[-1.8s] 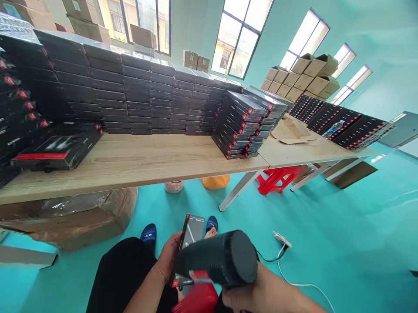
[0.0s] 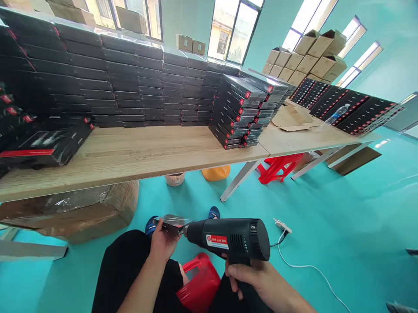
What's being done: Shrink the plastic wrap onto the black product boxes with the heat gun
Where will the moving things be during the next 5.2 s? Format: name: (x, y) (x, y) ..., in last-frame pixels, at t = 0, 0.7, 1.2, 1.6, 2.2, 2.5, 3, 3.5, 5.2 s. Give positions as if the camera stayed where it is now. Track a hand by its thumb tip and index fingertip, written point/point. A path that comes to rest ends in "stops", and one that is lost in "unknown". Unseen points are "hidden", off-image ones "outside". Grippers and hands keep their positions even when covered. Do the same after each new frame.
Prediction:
black heat gun: (230, 239) (235, 234) (244, 236) (254, 245) (244, 238) (242, 224) (231, 218) (235, 252) (217, 242)
black product box in plastic wrap: (174, 225) (178, 226) (176, 226) (175, 227) (187, 237) (188, 242) (186, 241) (179, 232) (183, 239)
right hand: (228, 262)/(223, 263) (226, 260)/(224, 261) (241, 256)/(233, 252) (257, 271)/(246, 266) (245, 260)/(236, 255) (242, 246)/(235, 243) (232, 247)/(229, 244) (244, 293)/(239, 287) (226, 271)/(229, 274)

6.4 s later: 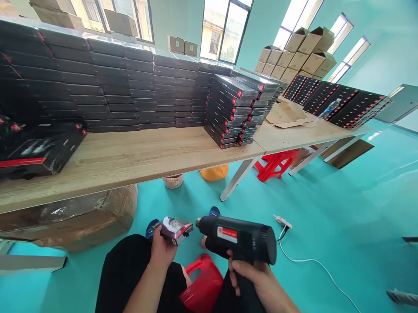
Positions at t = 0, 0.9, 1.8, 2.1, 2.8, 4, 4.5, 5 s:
black heat gun: (238, 239) (249, 250) (245, 227) (236, 236) (252, 237) (252, 223) (225, 234) (251, 223)
black product box in plastic wrap: (176, 230) (176, 233) (186, 241) (184, 241) (188, 229) (193, 228) (180, 226) (191, 228)
left hand: (165, 224)/(168, 219) (165, 230)/(169, 219) (180, 236)/(183, 232) (177, 234)/(180, 230) (183, 237)/(183, 224) (180, 232)/(184, 222) stops
right hand: (231, 260)/(226, 264) (250, 280)/(241, 274) (246, 249)/(237, 245) (238, 265)/(232, 262) (258, 252)/(250, 251) (245, 242)/(241, 240) (230, 260)/(225, 257) (245, 241)/(241, 240)

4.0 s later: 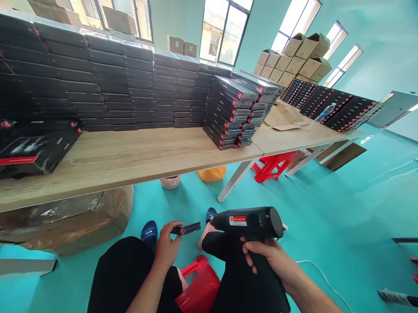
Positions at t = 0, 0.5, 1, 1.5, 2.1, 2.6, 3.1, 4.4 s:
black heat gun: (248, 223) (222, 235) (248, 224) (238, 221) (220, 262) (222, 264) (228, 212) (219, 254)
black product box in plastic wrap: (189, 230) (176, 227) (187, 229) (185, 228) (169, 244) (171, 239) (179, 245) (167, 234)
left hand: (175, 233)/(180, 223) (177, 234)/(182, 224) (175, 233)/(180, 224) (176, 234)/(178, 223) (159, 219)/(176, 218) (168, 218)/(172, 226) (174, 226)/(183, 224) (163, 227)/(168, 226)
right hand: (241, 243)/(237, 241) (227, 262)/(221, 258) (242, 243)/(237, 241) (236, 245)/(232, 242) (233, 308)/(239, 308) (222, 311)/outside (224, 233)/(223, 233) (220, 287)/(220, 296)

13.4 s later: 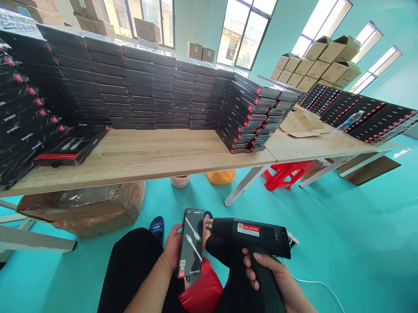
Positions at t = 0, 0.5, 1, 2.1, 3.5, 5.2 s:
black heat gun: (251, 238) (234, 237) (257, 229) (230, 212) (230, 271) (236, 244)
black product box in plastic wrap: (192, 243) (191, 237) hidden (194, 239) (183, 230) (181, 230)
right hand: (254, 251)/(245, 252) (234, 264)/(233, 265) (258, 243)/(248, 241) (230, 244)/(227, 244) (232, 309)/(233, 305) (226, 273)/(222, 269)

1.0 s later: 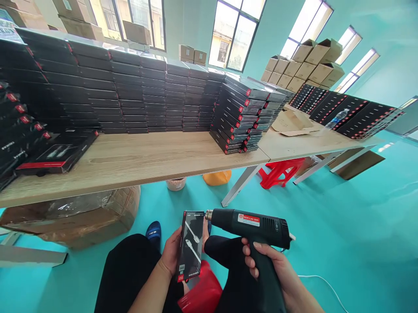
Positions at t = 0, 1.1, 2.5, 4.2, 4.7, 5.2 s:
black heat gun: (252, 228) (225, 213) (228, 273) (232, 245) (235, 234) (248, 246)
black product box in plastic wrap: hidden (191, 243) (180, 234) stops
right hand: (253, 242)/(244, 241) (225, 245)/(223, 245) (230, 311)/(232, 306) (223, 274)/(219, 270) (227, 258)/(225, 262) (249, 266)/(240, 264)

